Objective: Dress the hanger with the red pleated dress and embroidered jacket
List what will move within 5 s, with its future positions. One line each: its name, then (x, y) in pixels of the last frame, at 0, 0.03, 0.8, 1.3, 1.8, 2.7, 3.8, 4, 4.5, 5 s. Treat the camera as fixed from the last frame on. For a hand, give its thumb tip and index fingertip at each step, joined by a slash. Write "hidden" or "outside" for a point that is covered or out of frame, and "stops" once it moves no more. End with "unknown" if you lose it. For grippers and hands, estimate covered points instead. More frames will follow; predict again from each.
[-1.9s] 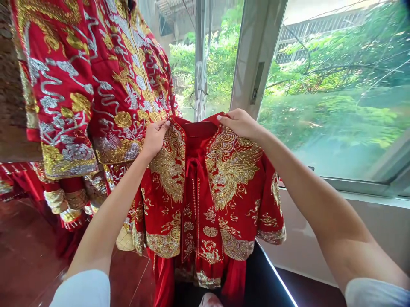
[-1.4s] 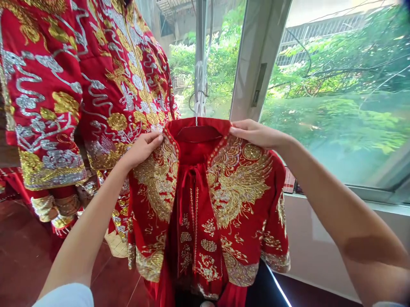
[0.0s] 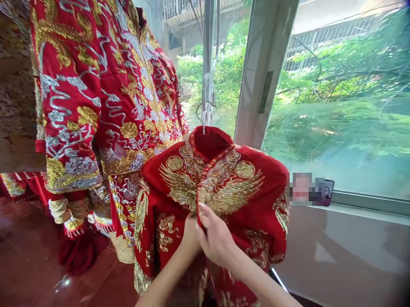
red jacket with gold phoenix embroidery: (211, 209) (212, 209) (212, 207) (212, 199) (214, 196) stops
right hand: (205, 225)/(197, 202) (203, 221)/(197, 199) (193, 245)/(192, 219) (220, 255)/(225, 239) (242, 266)/(245, 264) (220, 288)/(222, 273) (218, 284)/(221, 270) stops

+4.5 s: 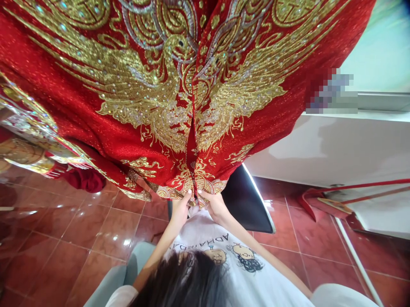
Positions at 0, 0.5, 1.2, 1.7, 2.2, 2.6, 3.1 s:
left hand: (191, 190)/(183, 180) (191, 189)/(183, 179) (193, 192)/(184, 181) (190, 192)/(185, 187) (191, 193)/(186, 189) stops
right hand: (198, 191)/(202, 181) (198, 192)/(200, 182) (195, 189)/(200, 180) (193, 197)/(195, 200) (191, 192)/(194, 198) (192, 194)/(194, 196) (187, 182)/(191, 184)

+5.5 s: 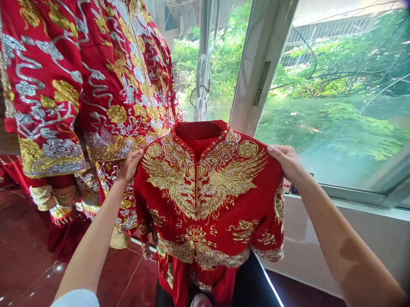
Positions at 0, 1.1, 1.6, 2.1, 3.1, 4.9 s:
red jacket with gold phoenix embroidery: (202, 200) (200, 186) (207, 205) (201, 204) (204, 204) (311, 292)
left hand: (145, 151)/(146, 159) (176, 115)/(164, 130) (178, 160)/(178, 154) (191, 170)/(195, 167) (188, 182)/(170, 162) (121, 219)/(124, 227)

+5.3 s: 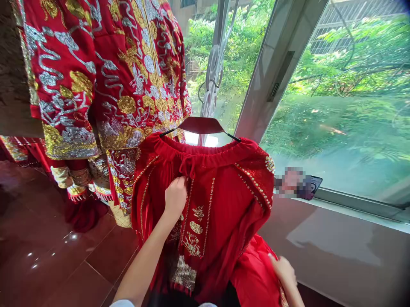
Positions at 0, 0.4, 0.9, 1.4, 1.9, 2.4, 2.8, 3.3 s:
red jacket with gold phoenix embroidery: (258, 273) (262, 292) stops
red pleated dress: (200, 213) (198, 207) (196, 208) (197, 208) (198, 204) (195, 206) stops
left hand: (185, 183)/(187, 182) (183, 176)/(183, 173) (176, 217)/(178, 217) (188, 181)/(187, 176) (188, 184)/(187, 189) (175, 183)/(177, 185) (187, 201)/(185, 197) (189, 188)/(180, 192)
right hand: (266, 239)/(265, 234) (219, 181)/(211, 172) (197, 178)/(192, 178) (184, 285)/(194, 285) (191, 189)/(190, 196) (181, 226)/(183, 238) (189, 192)/(185, 200) (187, 204)/(186, 215)

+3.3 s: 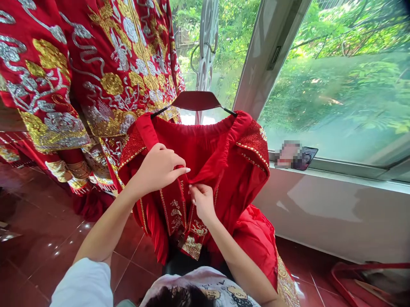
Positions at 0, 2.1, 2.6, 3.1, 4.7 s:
red pleated dress: (195, 183) (201, 207) (203, 203) hidden (195, 187)
right hand: (188, 184)/(188, 194) (264, 137)/(254, 155) (262, 134)/(261, 146) unknown

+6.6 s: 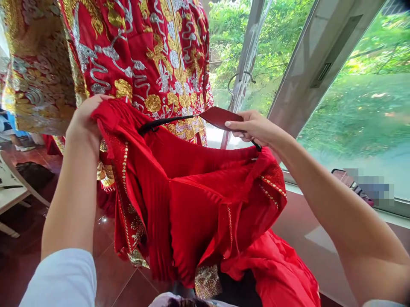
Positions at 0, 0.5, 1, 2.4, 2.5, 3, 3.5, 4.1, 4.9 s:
red pleated dress: (189, 196) (218, 204) (230, 201) (236, 201) (241, 198) (232, 209) (228, 205) (229, 210) (226, 198)
dark red and black hanger: (219, 118) (227, 119) (230, 119) (228, 116) (228, 116) (234, 119) stops
left hand: (114, 100)/(127, 105) (216, 138)/(209, 149) (191, 130)/(184, 137) (272, 117)/(273, 128) (270, 117)/(273, 128) (263, 118)/(262, 110) (189, 180)/(175, 165) (191, 182)/(187, 186) (197, 193)/(193, 198)
right hand: (222, 126)/(231, 128) (227, 125)/(242, 131) (280, 146)/(285, 151) (336, 89)/(327, 116) (339, 87)/(323, 105) (284, 146)/(285, 155) (263, 173)/(281, 149) (253, 174)/(239, 162) (212, 223)/(212, 213)

